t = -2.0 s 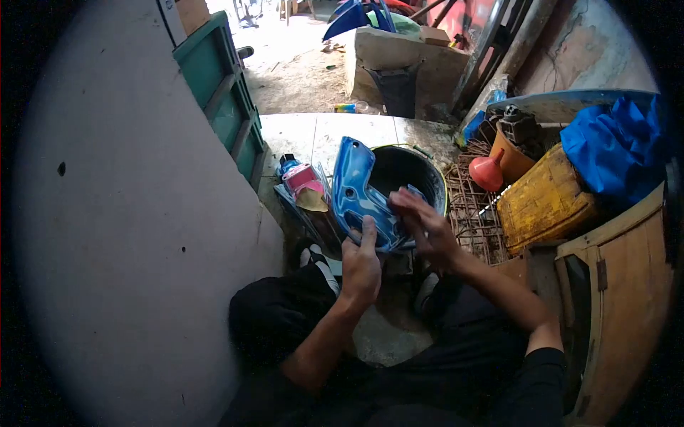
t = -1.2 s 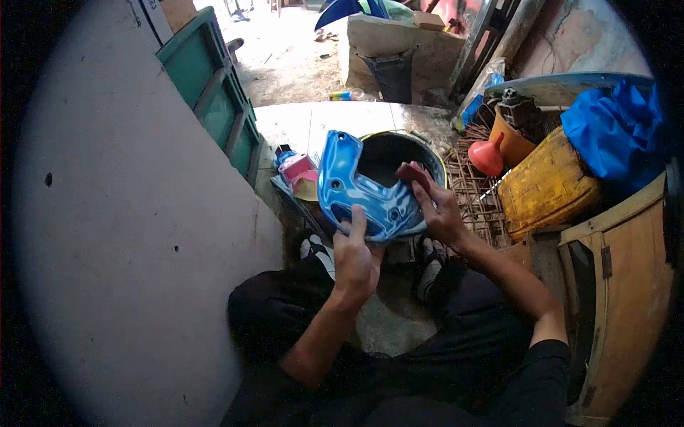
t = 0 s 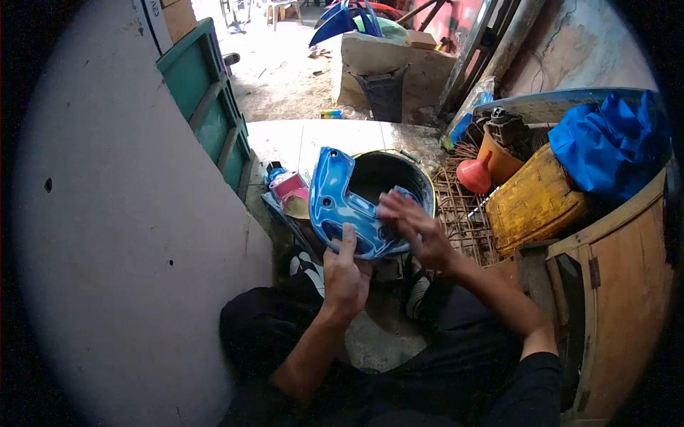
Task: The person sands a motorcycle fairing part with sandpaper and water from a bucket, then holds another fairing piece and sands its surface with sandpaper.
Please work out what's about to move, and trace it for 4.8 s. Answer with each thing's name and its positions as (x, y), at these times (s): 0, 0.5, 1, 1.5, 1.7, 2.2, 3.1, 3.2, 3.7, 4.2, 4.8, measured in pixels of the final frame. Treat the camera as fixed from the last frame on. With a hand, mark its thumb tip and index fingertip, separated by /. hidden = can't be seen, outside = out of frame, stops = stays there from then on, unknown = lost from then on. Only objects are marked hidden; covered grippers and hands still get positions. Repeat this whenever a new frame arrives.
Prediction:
small reddish-brown piece of sandpaper: (386, 209) (386, 207) (397, 191) (397, 190) (385, 214) (389, 208) (380, 231) (383, 220) (379, 227) (379, 225) (389, 216)
left hand: (345, 225)/(358, 219) (345, 226)/(359, 220) (349, 227)/(363, 221) (348, 229)/(361, 224) (342, 228)/(355, 223) (336, 226)/(349, 224) (324, 225)/(343, 215) (327, 225)/(346, 216) (331, 227)/(348, 218) (333, 227)/(350, 218) (364, 231)/(374, 232)
right hand: (395, 228)/(379, 212) (394, 226)/(383, 201) (402, 207)/(393, 191) (404, 212)/(394, 192) (398, 229)/(382, 214) (399, 231)/(382, 217) (392, 238)/(377, 222) (392, 236)/(378, 220) (393, 238)/(379, 222) (393, 241)/(377, 224) (394, 223)/(384, 204)

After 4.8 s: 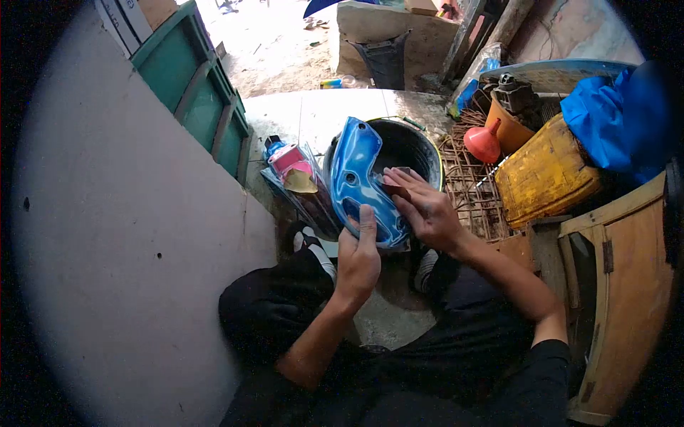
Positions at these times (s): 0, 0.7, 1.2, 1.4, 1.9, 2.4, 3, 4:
blue U-shaped motorcycle fairing piece: (366, 193) (356, 188) (361, 194) (364, 197) (362, 197) (359, 195) (370, 192) (396, 204)
small reddish-brown piece of sandpaper: (392, 189) (375, 190) (375, 190) (373, 187) (371, 189) (366, 191) (390, 172) (371, 163)
left hand: (364, 206)/(376, 207) (343, 198)/(368, 197) (349, 203)/(372, 201) (358, 206)/(373, 201) (358, 204)/(373, 200) (350, 201)/(371, 202) (363, 205)/(380, 204) (392, 216)/(402, 234)
right hand: (398, 196)/(386, 175) (389, 207)/(375, 186) (379, 215)/(368, 190) (382, 207)/(372, 183) (382, 202)/(374, 176) (380, 209)/(370, 188) (388, 189)/(381, 166) (385, 186)/(370, 170)

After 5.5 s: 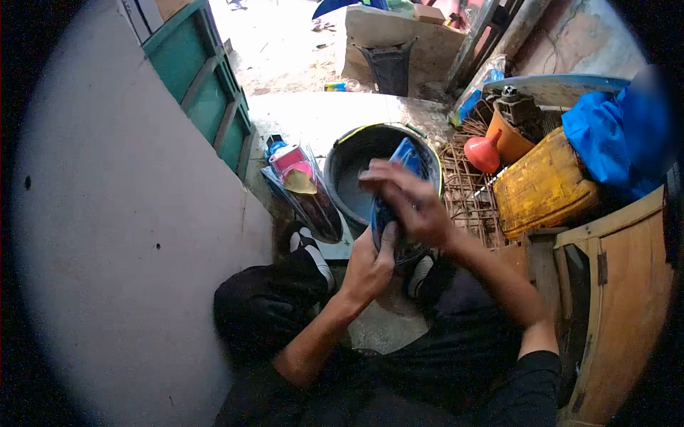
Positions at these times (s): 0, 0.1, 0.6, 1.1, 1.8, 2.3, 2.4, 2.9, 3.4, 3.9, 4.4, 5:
blue U-shaped motorcycle fairing piece: (397, 206) (405, 203) (404, 204) (403, 208) (402, 206) (397, 204) (395, 205) (388, 200) (405, 201) (381, 193) (376, 190) (394, 208)
small reddish-brown piece of sandpaper: (369, 179) (393, 145) (388, 149) (376, 169) (393, 141) (391, 138) (387, 150) (383, 162) (418, 129) (383, 158) (376, 176) (399, 162)
left hand: (395, 222)/(396, 226) (405, 228)/(403, 231) (402, 229)/(400, 228) (398, 230)/(398, 223) (397, 222)/(396, 237) (393, 221)/(394, 228) (390, 219)/(393, 228) (389, 219)/(389, 224) (400, 227)/(396, 228) (379, 215)/(385, 223) (374, 210)/(386, 222) (382, 223)/(391, 240)
right hand: (388, 187)/(373, 172) (404, 154)/(397, 142) (397, 166)/(387, 156) (390, 177)/(379, 168) (401, 155)/(392, 140) (397, 155)/(391, 140) (393, 170)/(384, 152) (396, 169)/(385, 152) (412, 152)/(406, 144) (391, 178)/(379, 157) (388, 192)/(371, 171) (406, 181)/(393, 155)

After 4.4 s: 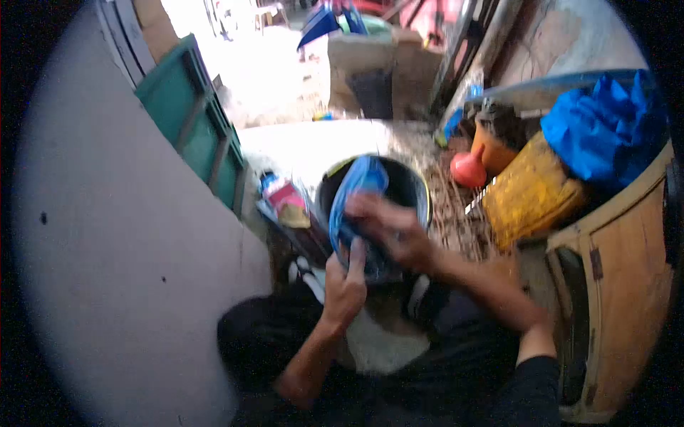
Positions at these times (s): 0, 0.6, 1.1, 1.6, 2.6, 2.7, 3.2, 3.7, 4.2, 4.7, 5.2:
blue U-shaped motorcycle fairing piece: (359, 220) (378, 235) (380, 236) (382, 239) (332, 235) (328, 234) (324, 228) (339, 233) (342, 226) (358, 239) (338, 232)
small reddish-brown piece of sandpaper: (358, 207) (380, 192) (370, 212) (380, 197) (357, 238) (349, 247) (353, 238) (375, 219) (351, 244) (359, 228) (362, 232)
left hand: (358, 239)/(371, 249) (368, 250)/(379, 265) (373, 244)/(382, 256) (374, 245)/(378, 251) (299, 235)/(325, 231) (297, 236)/(320, 232) (303, 236)/(312, 235) (321, 235)/(331, 229) (322, 234)/(340, 232) (326, 237)/(355, 238) (306, 233)/(334, 229)
right hand: (370, 221)/(353, 203) (387, 208)/(374, 185) (382, 232)/(365, 213) (388, 214)/(374, 193) (368, 259)/(348, 244) (367, 263)/(344, 248) (364, 254)/(347, 234) (376, 236)/(366, 214) (364, 261)/(347, 239) (368, 248)/(354, 226) (376, 249)/(358, 233)

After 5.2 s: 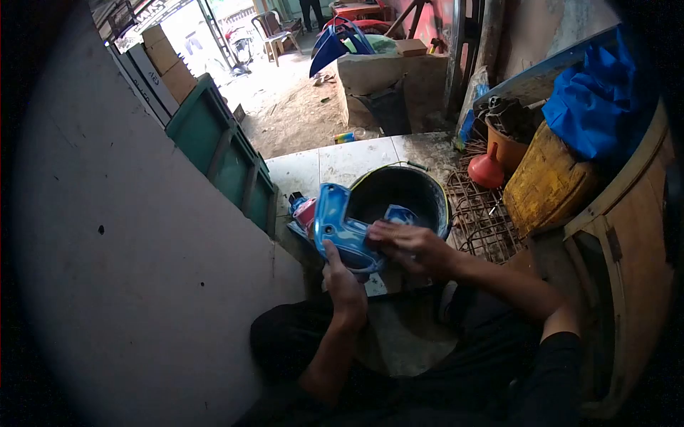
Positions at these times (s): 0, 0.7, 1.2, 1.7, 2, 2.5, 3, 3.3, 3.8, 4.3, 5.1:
left hand: (324, 241)/(351, 238) (328, 242)/(347, 242) (330, 243)/(346, 240) (333, 243)/(351, 242) (339, 244)/(358, 244) (338, 244)/(360, 246) (340, 243)/(361, 244) (342, 243)/(363, 245) (333, 247)/(351, 249) (332, 245)/(353, 247) (341, 246)/(361, 248)
right hand: (389, 252)/(371, 238) (380, 266)/(362, 251) (387, 252)/(371, 233) (387, 246)/(372, 230) (385, 244)/(372, 225) (384, 268)/(364, 252) (387, 247)/(374, 230) (387, 242)/(374, 226) (385, 244)/(374, 225) (383, 263)/(366, 247) (390, 244)/(380, 226)

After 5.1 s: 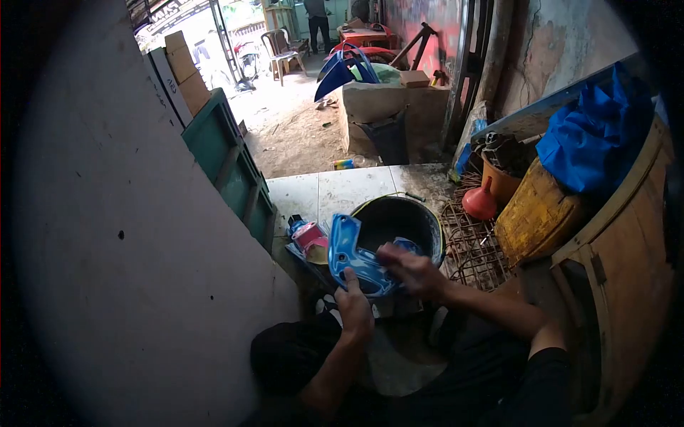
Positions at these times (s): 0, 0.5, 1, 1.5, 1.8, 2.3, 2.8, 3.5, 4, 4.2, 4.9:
small reddish-brown piece of sandpaper: (386, 255) (381, 254) (390, 243) (375, 271) (381, 265) (372, 273) (392, 246) (370, 277) (376, 267) (394, 251) (381, 265)
right hand: (391, 270)/(382, 253) (387, 268)/(378, 251) (392, 260)/(387, 241) (388, 289)/(373, 272) (392, 276)/(379, 261) (383, 292)/(367, 279) (397, 263)/(386, 246) (384, 297)/(366, 284) (389, 284)/(372, 274) (400, 265)/(388, 252) (391, 280)/(377, 268)

